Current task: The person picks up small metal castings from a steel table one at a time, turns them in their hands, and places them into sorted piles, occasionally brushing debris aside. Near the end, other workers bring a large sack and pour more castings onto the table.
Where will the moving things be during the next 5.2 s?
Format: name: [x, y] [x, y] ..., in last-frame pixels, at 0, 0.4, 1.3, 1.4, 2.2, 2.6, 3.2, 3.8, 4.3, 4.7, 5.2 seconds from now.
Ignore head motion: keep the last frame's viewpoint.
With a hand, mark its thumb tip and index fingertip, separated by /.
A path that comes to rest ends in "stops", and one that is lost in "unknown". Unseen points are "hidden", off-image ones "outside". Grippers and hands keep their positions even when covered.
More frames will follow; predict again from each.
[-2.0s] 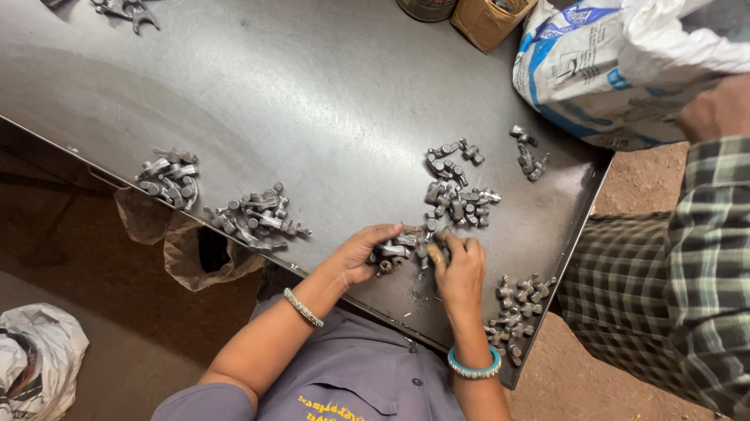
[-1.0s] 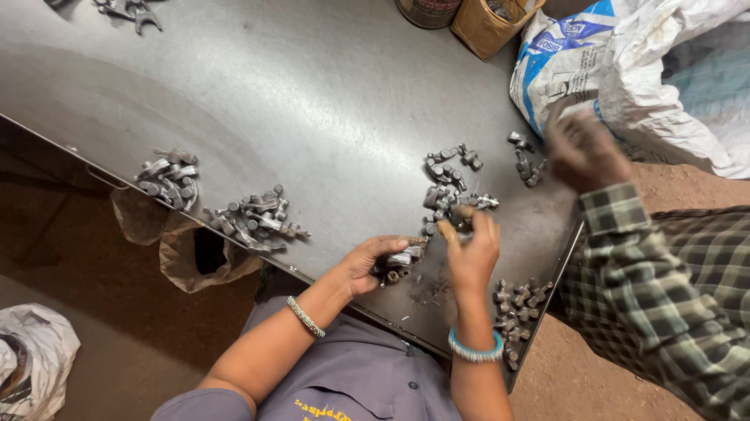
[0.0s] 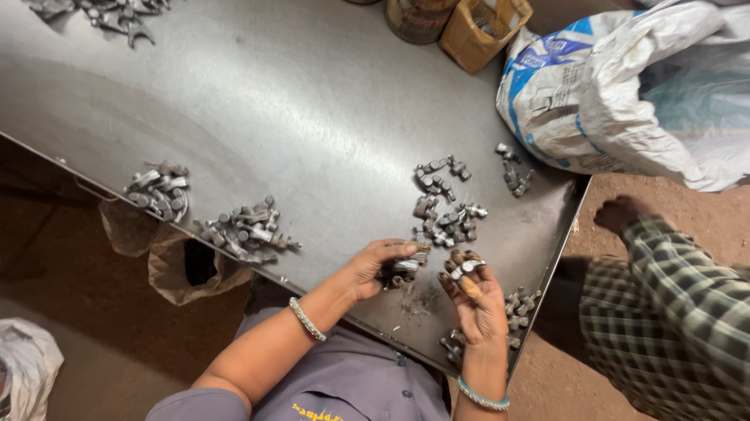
white woven sack with blue print: [627, 94] [627, 94] [648, 107] [631, 114] [618, 136] stops
handful of metal castings: [403, 268] [688, 71] hidden hidden hidden hidden hidden hidden hidden hidden hidden
small metal casting: [464, 268] outside hidden hidden hidden hidden hidden hidden hidden hidden hidden
handful of metal castings: hidden hidden hidden hidden hidden hidden hidden [415, 263] [395, 256] [369, 228] [380, 238]
small metal casting: hidden hidden hidden hidden hidden hidden hidden [446, 262] [446, 262] [464, 274] [503, 284]
left hand: [412, 247]/[421, 247] [738, 72]/[727, 49] [548, 161]/[558, 161] [537, 177]/[541, 175] [383, 292]/[382, 218] [399, 269]/[400, 206] [393, 259]/[395, 205] [427, 279]/[439, 254] [406, 253]/[408, 247] [359, 211]/[364, 208] [379, 220]/[381, 217]
right hand: [466, 278]/[472, 257] [742, 172]/outside [463, 171]/[500, 144] [436, 198]/[459, 178] [420, 277]/[438, 260] [459, 319]/[478, 303] [436, 283]/[449, 259] [445, 302]/[449, 288] [435, 296]/[442, 285] [456, 279]/[477, 273] [510, 296]/[525, 296]

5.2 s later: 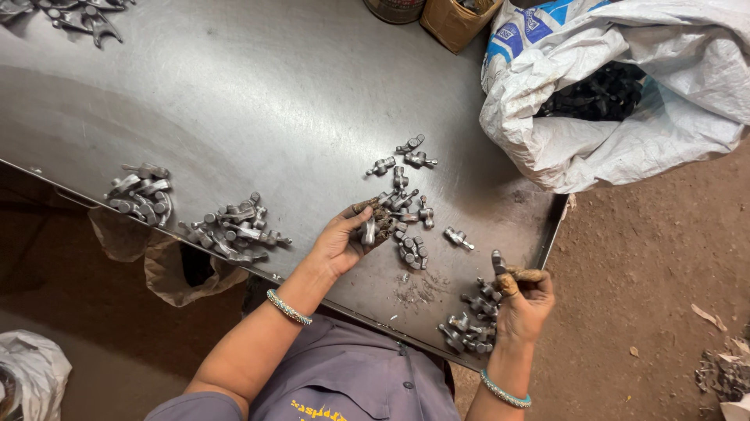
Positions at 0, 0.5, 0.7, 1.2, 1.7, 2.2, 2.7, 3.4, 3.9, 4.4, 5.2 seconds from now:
handful of metal castings: [371, 227] [356, 234] [375, 238] [392, 250] [392, 248] [387, 262] [372, 248] [397, 250] [557, 105] hidden hidden
small metal casting: [499, 265] [546, 324] [541, 363] hidden hidden hidden hidden hidden hidden hidden hidden
small metal casting: [458, 239] [458, 239] [458, 239] [456, 240] [451, 256] hidden hidden hidden hidden hidden hidden
small metal casting: [425, 214] [425, 214] [425, 214] [425, 214] [425, 214] [428, 222] [437, 231] [420, 244] hidden hidden hidden
left hand: [369, 209]/[371, 205] [370, 213]/[373, 207] [395, 253]/[398, 224] [401, 266]/[403, 237] [407, 255]/[401, 237] [388, 223]/[405, 244] [371, 215]/[380, 231] [401, 214]/[408, 228] [654, 94]/[606, 110] [426, 277]/[425, 247] [390, 241]/[376, 199]
right hand: [507, 277]/[522, 276] [555, 326]/[566, 323] [551, 361]/[560, 360] [448, 250]/[467, 233] [465, 258]/[458, 247] [424, 235]/[436, 222] [435, 240]/[445, 225] [414, 248]/[422, 234] [419, 262]/[416, 250] [446, 273]/[456, 255] [409, 229]/[415, 202]

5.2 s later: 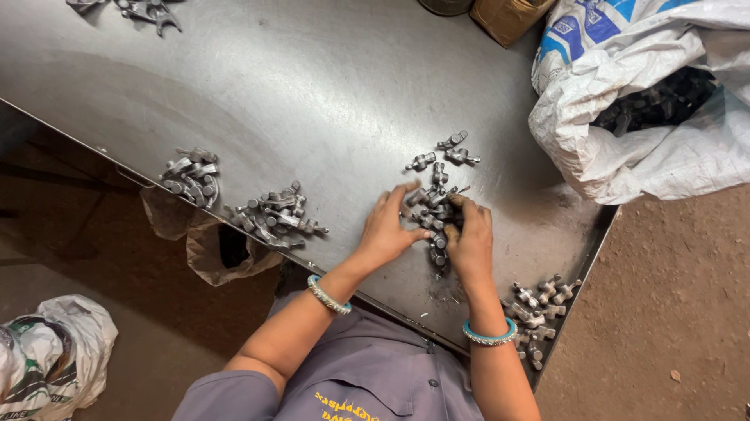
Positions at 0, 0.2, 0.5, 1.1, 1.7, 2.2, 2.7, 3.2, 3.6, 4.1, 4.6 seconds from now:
small metal casting: [454, 208] [463, 226] [471, 259] [579, 330] hidden hidden hidden hidden hidden hidden hidden
handful of metal castings: hidden hidden [422, 224] [422, 230] [399, 246] [417, 262] [399, 235] [415, 257] [428, 267] [399, 240] [420, 271]
small metal casting: hidden hidden hidden hidden hidden hidden [445, 246] [475, 259] [455, 260] hidden hidden
left hand: [428, 236]/[415, 193] [431, 240]/[418, 183] [436, 247]/[428, 199] [421, 238]/[429, 226] [420, 235]/[419, 237] [422, 234]/[431, 246] [406, 208]/[407, 212] [428, 232]/[434, 235] [437, 238]/[448, 246] [413, 224]/[418, 214] [434, 246]/[448, 243]
right hand: [448, 226]/[457, 199] [449, 232]/[461, 214] [475, 270]/[482, 253] [582, 340]/[593, 328] [598, 331]/[609, 331] [447, 271]/[455, 252] [447, 243]/[455, 229] [485, 268]/[486, 251] [469, 260]/[462, 255] [433, 272]/[453, 258] [461, 272]/[460, 258]

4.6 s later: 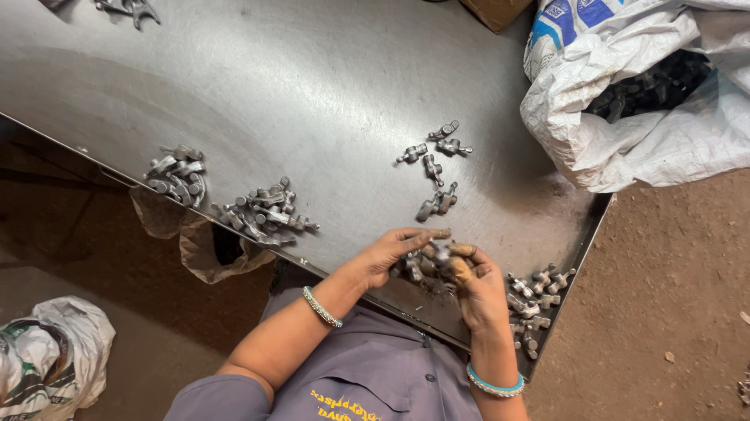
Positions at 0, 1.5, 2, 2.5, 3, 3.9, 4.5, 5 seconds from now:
handful of metal castings: [414, 264] [411, 217] [385, 223] [394, 238] [395, 237] [405, 247] [413, 264] [409, 257]
small metal casting: [443, 255] [589, 345] hidden hidden hidden hidden hidden hidden
small metal casting: hidden [449, 228] [449, 228] [477, 245] hidden hidden hidden hidden
small metal casting: hidden hidden hidden hidden [437, 226] [472, 277] [446, 259] [470, 277]
left hand: [427, 239]/[442, 235] [419, 224]/[414, 211] [403, 213]/[404, 206] [412, 225]/[415, 219] [402, 205]/[419, 214] [414, 213]/[434, 229] [425, 230]/[429, 252] [417, 221]/[426, 241]
right hand: [455, 264]/[453, 250] [586, 354]/[598, 340] [452, 253]/[479, 234] [487, 252]/[483, 240] [434, 239]/[436, 213] [477, 257]/[470, 252] [440, 269]/[448, 249] [472, 284]/[465, 264]

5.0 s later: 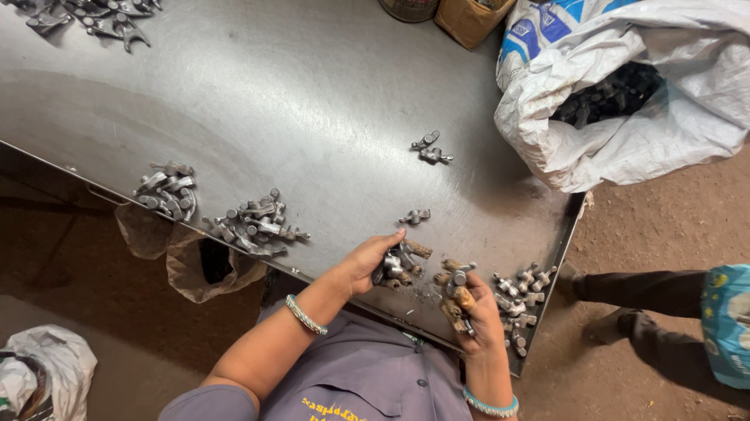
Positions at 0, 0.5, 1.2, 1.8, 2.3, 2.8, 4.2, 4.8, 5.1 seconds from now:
handful of metal castings: [398, 264] [622, 83] hidden hidden hidden hidden hidden hidden hidden
small metal casting: [458, 281] [700, 116] hidden hidden hidden hidden hidden hidden hidden
left hand: [405, 229]/[414, 248] [651, 92]/[638, 43] [415, 193]/[422, 179] [337, 232]/[325, 206] [394, 276]/[374, 283] [382, 304]/[366, 301] [302, 229]/[292, 216] [294, 198]/[287, 186] [408, 297]/[409, 278]
right hand: [461, 288]/[454, 269] [736, 69]/outside [411, 290]/[416, 277] [343, 313]/[346, 292] [279, 305]/[263, 296] [266, 332]/[257, 322] [255, 375]/[256, 356] [261, 381]/[264, 356] [268, 356]/[268, 338]

